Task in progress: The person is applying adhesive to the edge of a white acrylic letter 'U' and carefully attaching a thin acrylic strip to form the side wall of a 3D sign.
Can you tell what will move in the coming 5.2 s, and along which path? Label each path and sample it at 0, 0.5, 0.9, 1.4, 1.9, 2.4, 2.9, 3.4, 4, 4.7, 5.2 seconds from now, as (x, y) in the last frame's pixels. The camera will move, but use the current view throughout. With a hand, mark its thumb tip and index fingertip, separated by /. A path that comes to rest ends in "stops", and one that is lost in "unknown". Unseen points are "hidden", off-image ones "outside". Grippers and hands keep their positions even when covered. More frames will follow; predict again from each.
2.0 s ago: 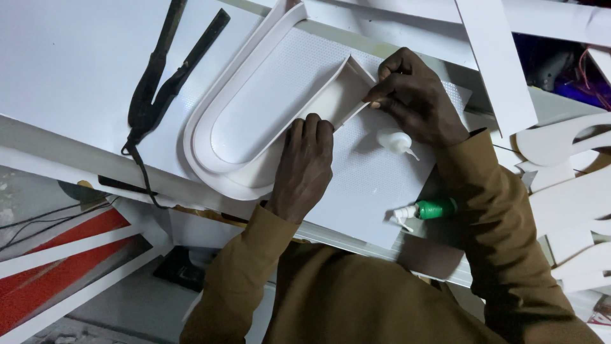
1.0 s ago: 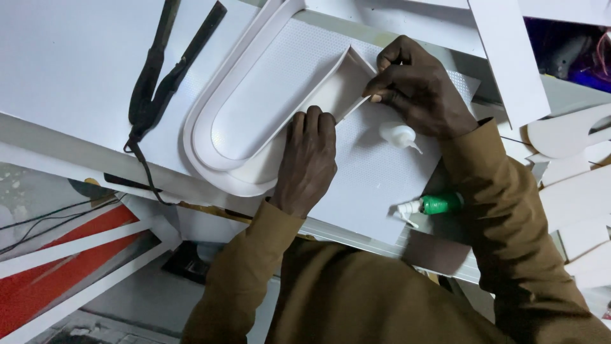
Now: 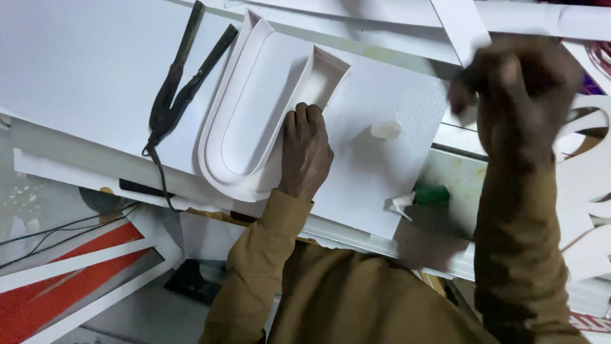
green spray bottle with white nozzle: (424, 197) (424, 197) (424, 197) (424, 197) (416, 202) (500, 167) (328, 74) (324, 87) (436, 123) (452, 153) (455, 159)
left hand: (305, 136)/(314, 119) (320, 134)/(318, 127) (320, 134)/(320, 127) (312, 140)/(317, 127) (313, 139)/(317, 128) (312, 128)/(316, 122) (321, 129)/(315, 120) (328, 122)/(323, 118) (325, 131)/(321, 125) (319, 124)/(320, 110) (318, 122)/(317, 110)
right hand: (465, 75)/(455, 67) (338, 139)/(338, 106) (333, 155)/(325, 112) (365, 177)/(356, 138) (411, 216)/(414, 189) (461, 172)/(492, 160) (302, 44)/(335, 91) (302, 63)/(340, 93) (430, 141)/(438, 109) (454, 169)/(495, 137) (464, 200)/(499, 170)

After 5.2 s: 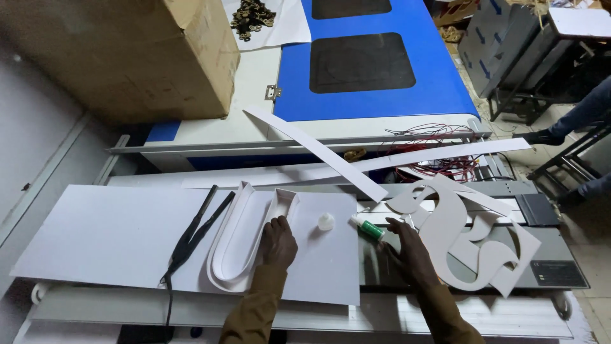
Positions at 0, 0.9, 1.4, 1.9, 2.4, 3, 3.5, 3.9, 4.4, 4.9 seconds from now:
white acrylic letter U with side strip: (247, 237) (251, 234) (252, 235) (246, 237) (237, 232) (233, 228) (234, 227) (228, 225) stops
small translucent glue bottle: (326, 223) (326, 223) (325, 217) (327, 241) (324, 248) (315, 228) (303, 221) (288, 225) (290, 221) (296, 206)
left hand: (285, 235)/(282, 227) (284, 242)/(278, 237) (282, 253)/(278, 252) (269, 257)/(267, 254) (254, 255)/(256, 250) (250, 255)/(255, 241) (253, 251)/(255, 237) (237, 254)/(236, 254) (238, 255)/(241, 253) (233, 252)/(238, 255)
right hand: (381, 244)/(387, 220) (334, 239)/(340, 213) (313, 218)/(319, 211) (316, 245)/(321, 236) (315, 252)/(319, 243) (306, 234)/(310, 223) (295, 226)/(295, 215) (281, 231)/(279, 219) (278, 228)/(277, 217) (289, 211)/(288, 197)

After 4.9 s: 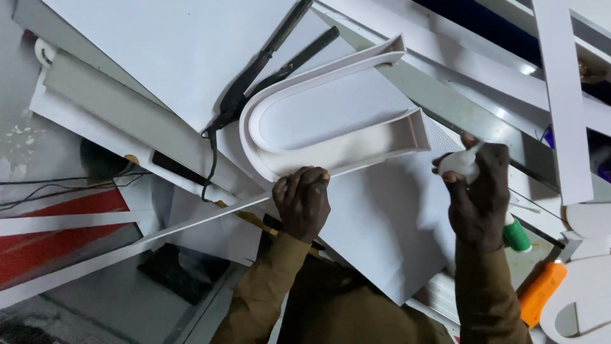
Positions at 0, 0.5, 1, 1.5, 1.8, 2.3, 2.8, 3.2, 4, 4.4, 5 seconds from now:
white acrylic letter U with side strip: (327, 119) (328, 120) (331, 121) (331, 122) (331, 123) (331, 123) (329, 126) (336, 129) stops
small translucent glue bottle: (458, 166) (412, 143) (387, 144) (374, 148) (403, 139) (421, 140) (454, 174) (437, 170) stops
green spray bottle with white nozzle: (516, 234) (516, 234) (516, 234) (516, 234) (516, 234) (516, 234) (516, 234) (516, 234) (516, 234) (516, 234) (498, 210)
left hand: (322, 174)/(327, 181) (318, 179)/(324, 183) (323, 183)/(325, 184) (323, 182)/(326, 183) (322, 183)/(327, 185) (317, 180)/(322, 193) (320, 182)/(322, 187) (322, 226)/(325, 234) (387, 269)/(396, 261) (413, 247)/(423, 240) (341, 213)/(344, 196)
right hand: (446, 172)/(460, 144) (394, 150)/(405, 136) (361, 151)/(374, 132) (349, 153)/(358, 135) (375, 143)/(387, 126) (395, 141)/(410, 122) (443, 183)/(461, 164) (462, 224)/(506, 198) (468, 284)/(467, 261) (472, 336)/(460, 268) (479, 234)/(514, 205)

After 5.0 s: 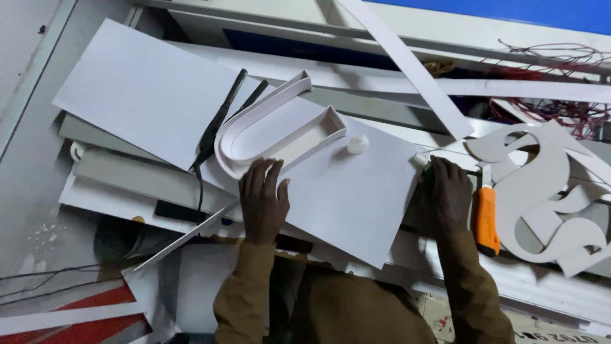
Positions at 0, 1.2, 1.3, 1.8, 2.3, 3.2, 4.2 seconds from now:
green spray bottle with white nozzle: (425, 169) (364, 191) (361, 188) (318, 153) (318, 161) (327, 157) (381, 158)
orange utility knife: (487, 217) (487, 217) (487, 217) (487, 217) (487, 217) (487, 217) (479, 203)
left hand: (287, 179)/(283, 163) (268, 176)/(271, 172) (268, 177)/(271, 172) (272, 173)/(272, 172) (273, 173)/(271, 171) (272, 173)/(274, 169) (274, 175)/(276, 171)
right hand: (422, 194)/(431, 159) (358, 186)/(352, 175) (356, 183)/(347, 176) (313, 115)/(302, 148) (302, 132)/(302, 160) (315, 135)/(313, 161) (470, 213)/(493, 195)

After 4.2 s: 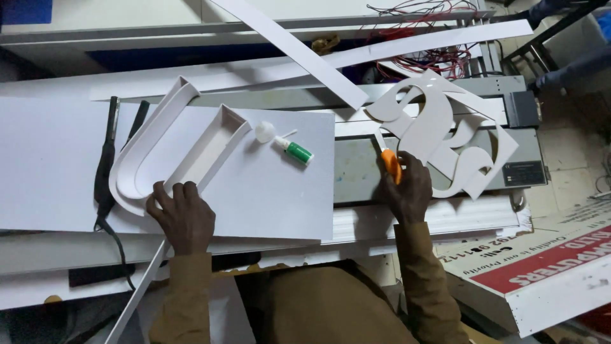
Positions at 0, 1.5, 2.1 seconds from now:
orange utility knife: (390, 163) (245, 197) (253, 201)
right hand: (385, 176)/(398, 154) (253, 203)/(241, 188) (199, 160)/(199, 166)

